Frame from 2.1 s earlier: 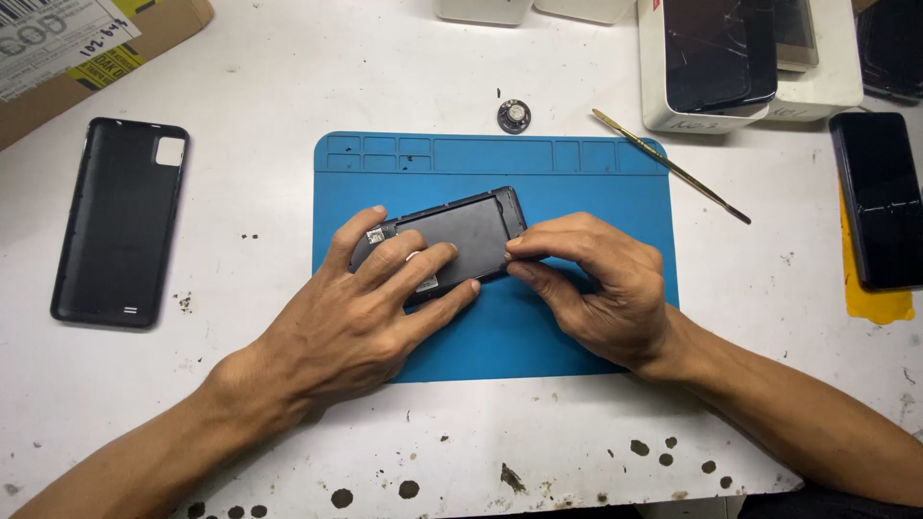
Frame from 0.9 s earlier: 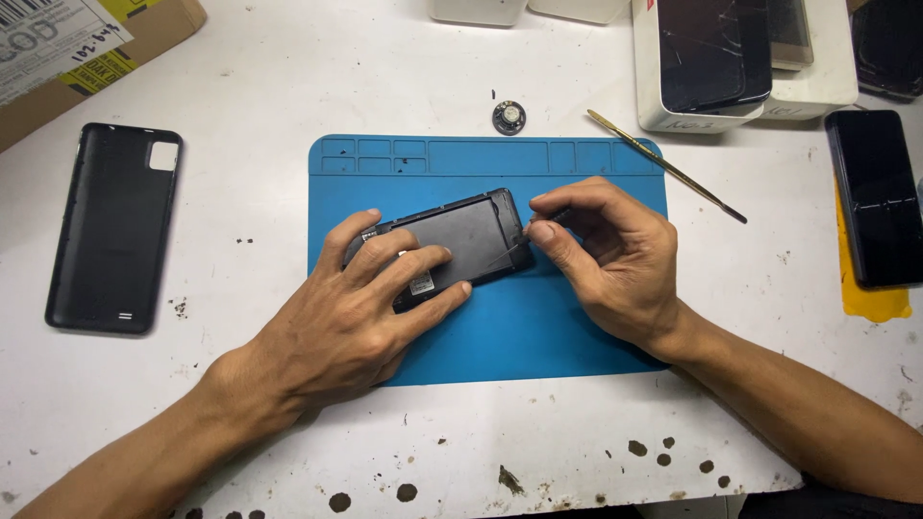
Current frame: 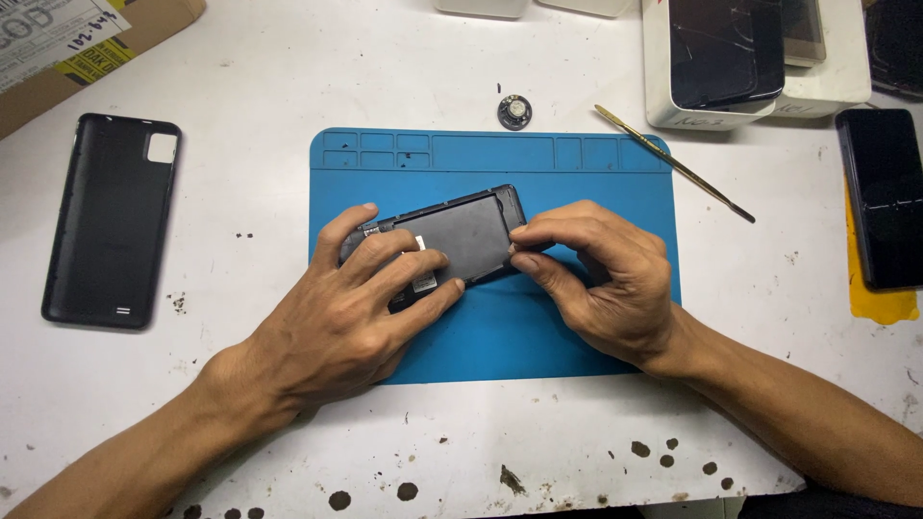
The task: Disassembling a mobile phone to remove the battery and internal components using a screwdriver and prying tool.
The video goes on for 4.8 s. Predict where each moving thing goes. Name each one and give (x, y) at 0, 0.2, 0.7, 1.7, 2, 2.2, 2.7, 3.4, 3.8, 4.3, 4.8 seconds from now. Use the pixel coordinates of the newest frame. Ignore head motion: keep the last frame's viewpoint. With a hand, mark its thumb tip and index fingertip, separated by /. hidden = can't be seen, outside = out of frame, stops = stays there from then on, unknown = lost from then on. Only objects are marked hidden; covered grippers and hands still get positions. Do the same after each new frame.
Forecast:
small precision screwdriver: (534, 249) (532, 250) (531, 251) (525, 267) (527, 263) (528, 260) (530, 252) (540, 226) (469, 110) (441, 120) (437, 127)
left hand: (426, 296)/(456, 286) (424, 293)/(455, 286) (421, 290)/(455, 286) (420, 290)/(456, 283) (417, 290)/(456, 283) (419, 289)/(458, 282) (420, 292)/(456, 284) (417, 290)/(456, 283) (417, 296)/(451, 286) (378, 248)/(382, 221) (378, 246)/(382, 222)
right hand: (513, 255)/(522, 238) (512, 258)/(521, 238) (511, 255)/(518, 238) (509, 268)/(507, 257) (510, 275)/(497, 264) (509, 279)/(494, 269) (515, 259)/(517, 242) (529, 241)/(535, 217) (468, 108)/(470, 80) (440, 115)/(432, 88) (430, 124)/(423, 96)

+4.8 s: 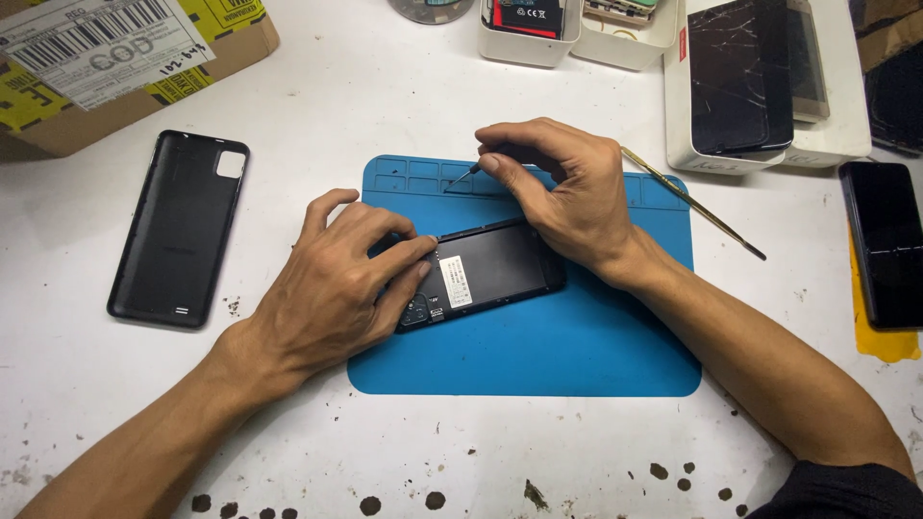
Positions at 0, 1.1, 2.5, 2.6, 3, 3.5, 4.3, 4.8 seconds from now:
small precision screwdriver: (489, 160) (579, 254) (579, 262) (579, 261) (578, 260) (577, 262) (576, 261) (582, 252)
left hand: (425, 264)/(431, 242) (458, 324)/(455, 256) (468, 316)/(496, 306) (468, 314)/(501, 301) (465, 319)/(503, 301) (462, 316)/(502, 301) (466, 320)/(504, 303) (463, 316)/(508, 294)
right hand: (483, 158)/(479, 133) (569, 265)/(569, 244) (564, 270)/(566, 252) (564, 273)/(566, 251) (564, 273)/(566, 251) (562, 273)/(564, 252) (560, 271)/(562, 250) (568, 262)/(569, 241)

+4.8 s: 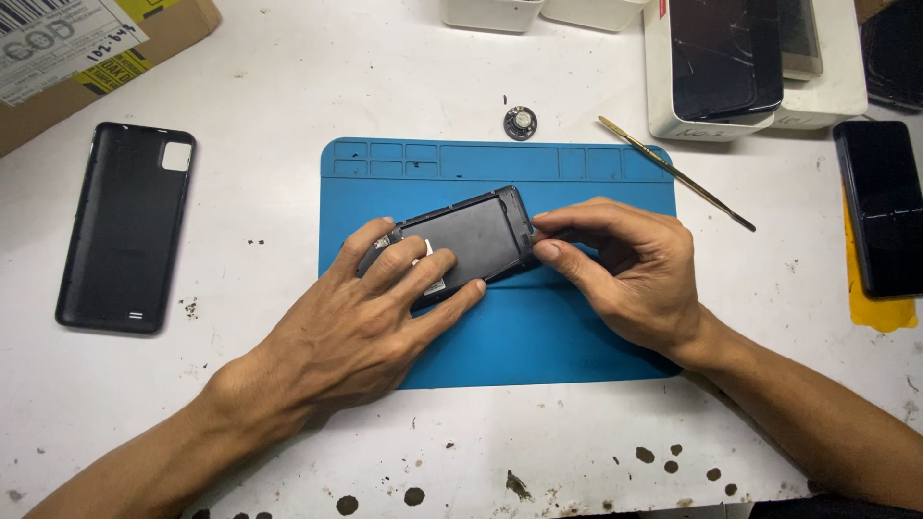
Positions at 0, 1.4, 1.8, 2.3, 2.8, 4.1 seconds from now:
left hand: (432, 308)/(479, 282) (433, 307)/(450, 298) (432, 304)/(449, 298) (447, 308)/(459, 286) (469, 279)/(469, 228) (417, 324)/(418, 202)
right hand: (540, 245)/(540, 223) (532, 254)/(531, 233) (531, 276)/(510, 260) (472, 294)/(497, 286) (490, 290)/(470, 260) (474, 284)/(488, 262)

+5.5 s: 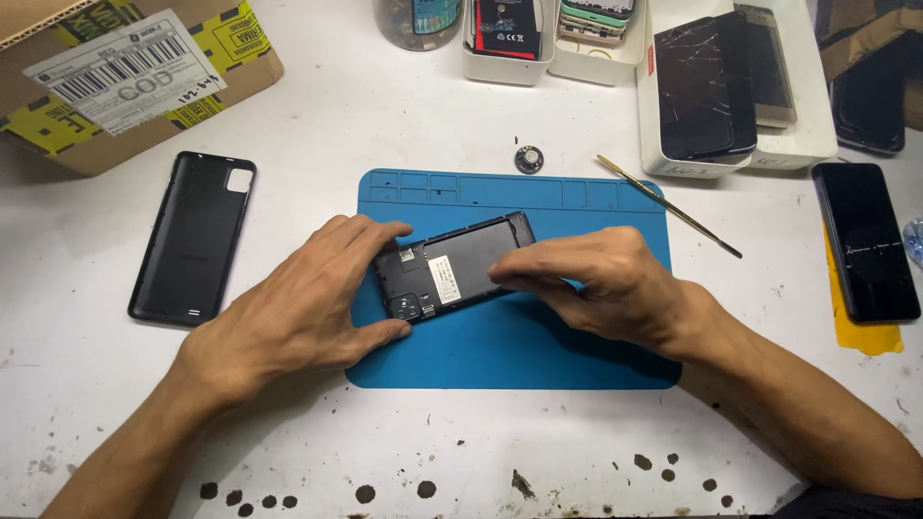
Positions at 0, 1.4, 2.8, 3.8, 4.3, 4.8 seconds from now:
small precision screwdriver: hidden (578, 171) (478, 159) (486, 180) (493, 169) (498, 168)
right hand: (512, 285)/(498, 275) (569, 172)/(563, 161) (472, 161)/(471, 154) (480, 180)/(479, 174) (489, 168)/(484, 162) (500, 160)/(493, 160)

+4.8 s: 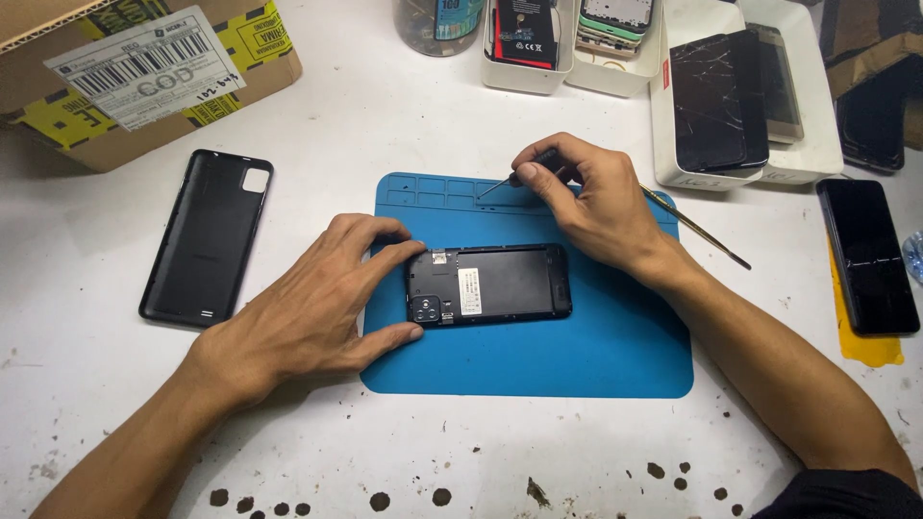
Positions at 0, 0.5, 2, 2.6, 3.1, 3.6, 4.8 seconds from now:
small precision screwdriver: (521, 174) (551, 252) (521, 285) (520, 287) (521, 287) (518, 290) (526, 279)
left hand: (418, 337)/(422, 246) (416, 337)/(424, 242) (418, 336)/(425, 244) (450, 342)/(471, 319) (451, 338)/(470, 320) (443, 330)/(469, 320) (438, 341)/(464, 320)
right hand: (523, 167)/(515, 167) (557, 246)/(547, 251) (523, 289)/(516, 283) (518, 287)/(514, 286) (522, 288)/(517, 285) (518, 290)/(516, 289) (532, 274)/(528, 276)

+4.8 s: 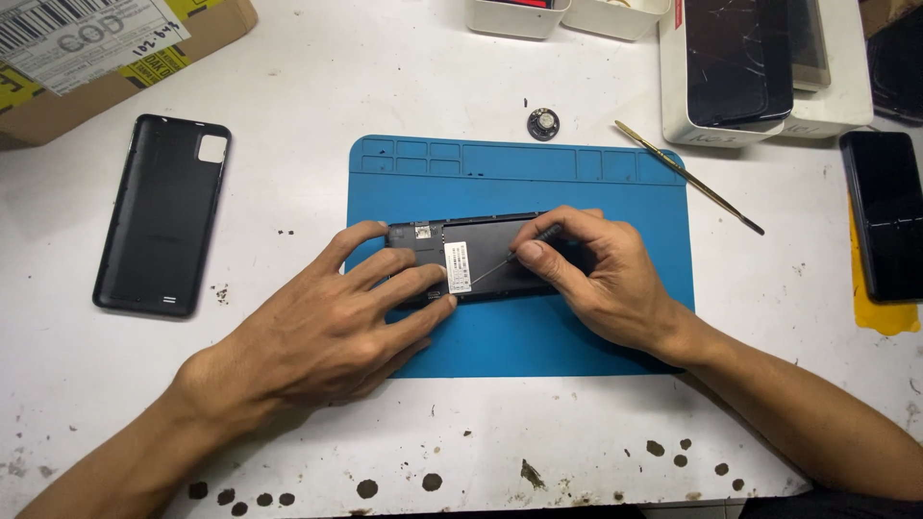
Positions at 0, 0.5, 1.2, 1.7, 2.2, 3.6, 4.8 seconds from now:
small precision screwdriver: (516, 254) (497, 269) (491, 279) (469, 282) (458, 297) (468, 299) hidden
left hand: (420, 325)/(448, 302) (404, 318)/(410, 226) (403, 318)/(406, 230) (404, 315)/(405, 230) (430, 311)/(447, 244) (460, 300)/(462, 261) (446, 291)/(462, 245)
right hand: (523, 248)/(519, 250) (494, 267)/(496, 267) (485, 278)/(490, 276) (446, 294)/(485, 287) (457, 309)/(463, 302) (457, 312)/(456, 295) (468, 291)/(437, 290)

